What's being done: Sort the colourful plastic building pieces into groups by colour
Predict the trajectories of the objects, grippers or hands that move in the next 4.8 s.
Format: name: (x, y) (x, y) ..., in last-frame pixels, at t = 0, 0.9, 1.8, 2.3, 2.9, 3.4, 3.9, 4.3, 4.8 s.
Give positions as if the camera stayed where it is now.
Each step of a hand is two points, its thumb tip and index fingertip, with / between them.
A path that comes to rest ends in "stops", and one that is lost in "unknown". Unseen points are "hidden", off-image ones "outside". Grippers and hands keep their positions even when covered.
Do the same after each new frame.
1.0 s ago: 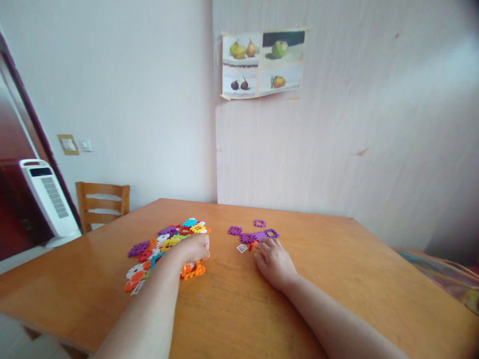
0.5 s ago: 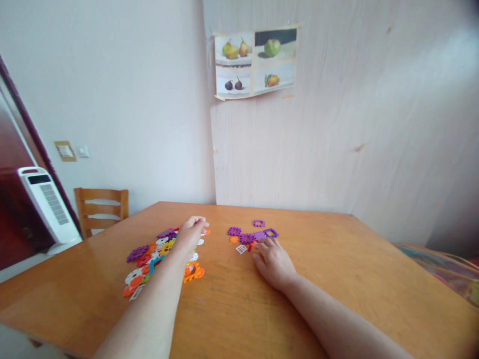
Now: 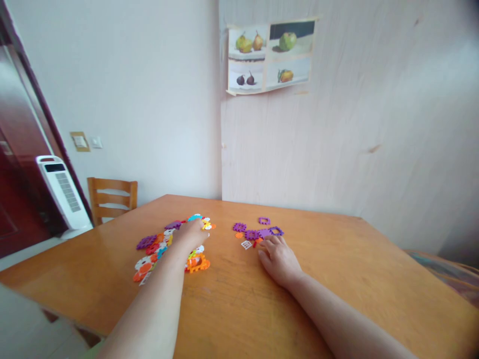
light green gear: hidden (214, 228) (242, 234) stops
small white disc: hidden hidden hidden hidden hidden hidden (223, 239) (253, 245) (253, 245)
left hand: (207, 233)/(203, 231) (213, 220)/(213, 222) (208, 235)/(206, 236) (214, 239)/(209, 239) (213, 243)/(210, 244) (213, 244)/(210, 245) (226, 236)/(223, 236) (239, 239)/(244, 232) (244, 241)/(249, 237)

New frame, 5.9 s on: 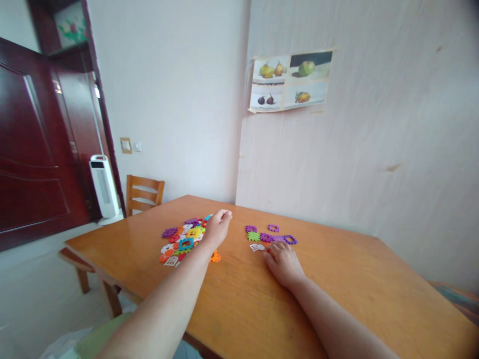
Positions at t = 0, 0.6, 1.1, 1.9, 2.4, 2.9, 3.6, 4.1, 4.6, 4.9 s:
lime square frame piece: (203, 246) (203, 246) (203, 246) (206, 248) (217, 241) (281, 236) stops
orange square frame piece: (216, 257) (216, 257) (216, 257) (216, 257) (216, 257) (216, 257) (219, 252) (248, 230) (255, 231) (255, 231)
left hand: (230, 215)/(232, 218) (181, 237)/(176, 239) (191, 237)/(192, 237) (200, 250)/(196, 245) (200, 251)/(197, 248) (198, 249)/(197, 243) (202, 253)/(206, 244) stops
right hand: (267, 254)/(266, 251) (270, 253)/(269, 251) (252, 251)/(251, 247) (210, 246)/(218, 250) (221, 240)/(222, 244) (231, 242)/(235, 242) (221, 258)/(221, 245) (247, 234)/(246, 233) (219, 261)/(223, 257) (222, 263)/(224, 257)

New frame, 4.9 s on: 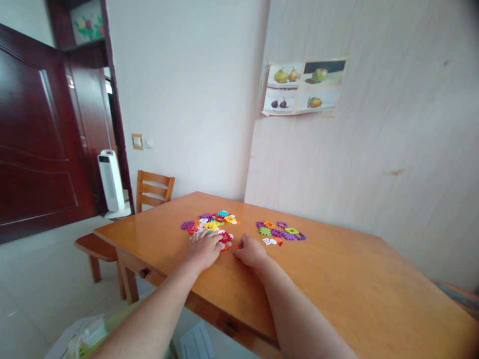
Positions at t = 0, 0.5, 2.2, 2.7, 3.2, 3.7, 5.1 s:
small white disc: hidden hidden (230, 248) (227, 249) (237, 244) (257, 231) (279, 248)

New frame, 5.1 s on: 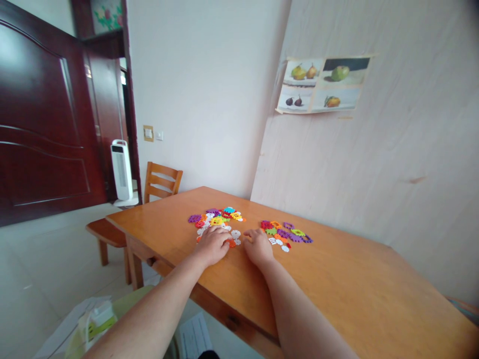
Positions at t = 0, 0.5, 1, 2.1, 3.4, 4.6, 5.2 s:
small red disc: hidden hidden (228, 246) (228, 246) (267, 230) (273, 233) (273, 233)
left hand: (227, 243)/(233, 241) (229, 244)/(235, 243) (223, 239)/(230, 237) (221, 238)/(227, 237) (224, 240)/(229, 239) (230, 234)/(228, 238) (245, 209)/(236, 206)
right hand: (248, 239)/(246, 235) (240, 247)/(242, 246) (263, 232)/(262, 225) (249, 234)/(247, 232) (264, 231)/(262, 230) (274, 246)/(273, 250) (272, 246)/(271, 251)

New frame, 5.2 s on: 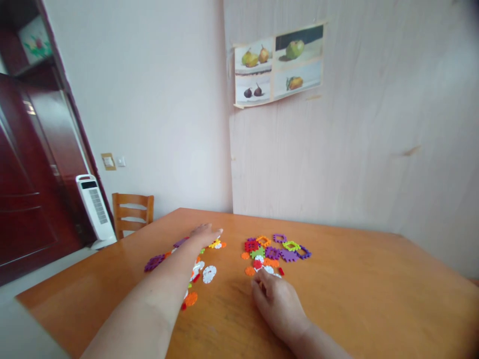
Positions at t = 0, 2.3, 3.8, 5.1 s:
light blue gear: (201, 239) (201, 239) (246, 255) (280, 273)
small white disc: hidden (225, 257) (251, 255) hidden
left hand: (223, 231)/(213, 229) (226, 261)/(228, 257) (244, 261)/(242, 254) (228, 259)/(226, 257)

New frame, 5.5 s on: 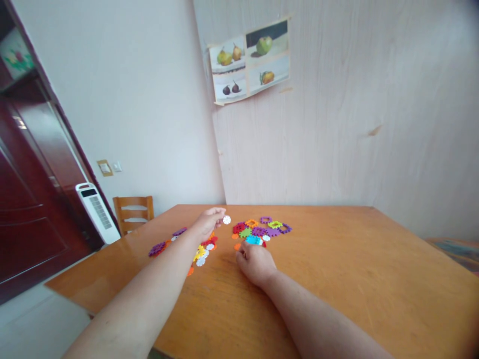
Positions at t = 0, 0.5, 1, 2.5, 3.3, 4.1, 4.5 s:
small white disc: (227, 219) (237, 242) stops
left hand: (225, 215)/(225, 214) (204, 237)/(205, 236) (200, 242)/(198, 242) unknown

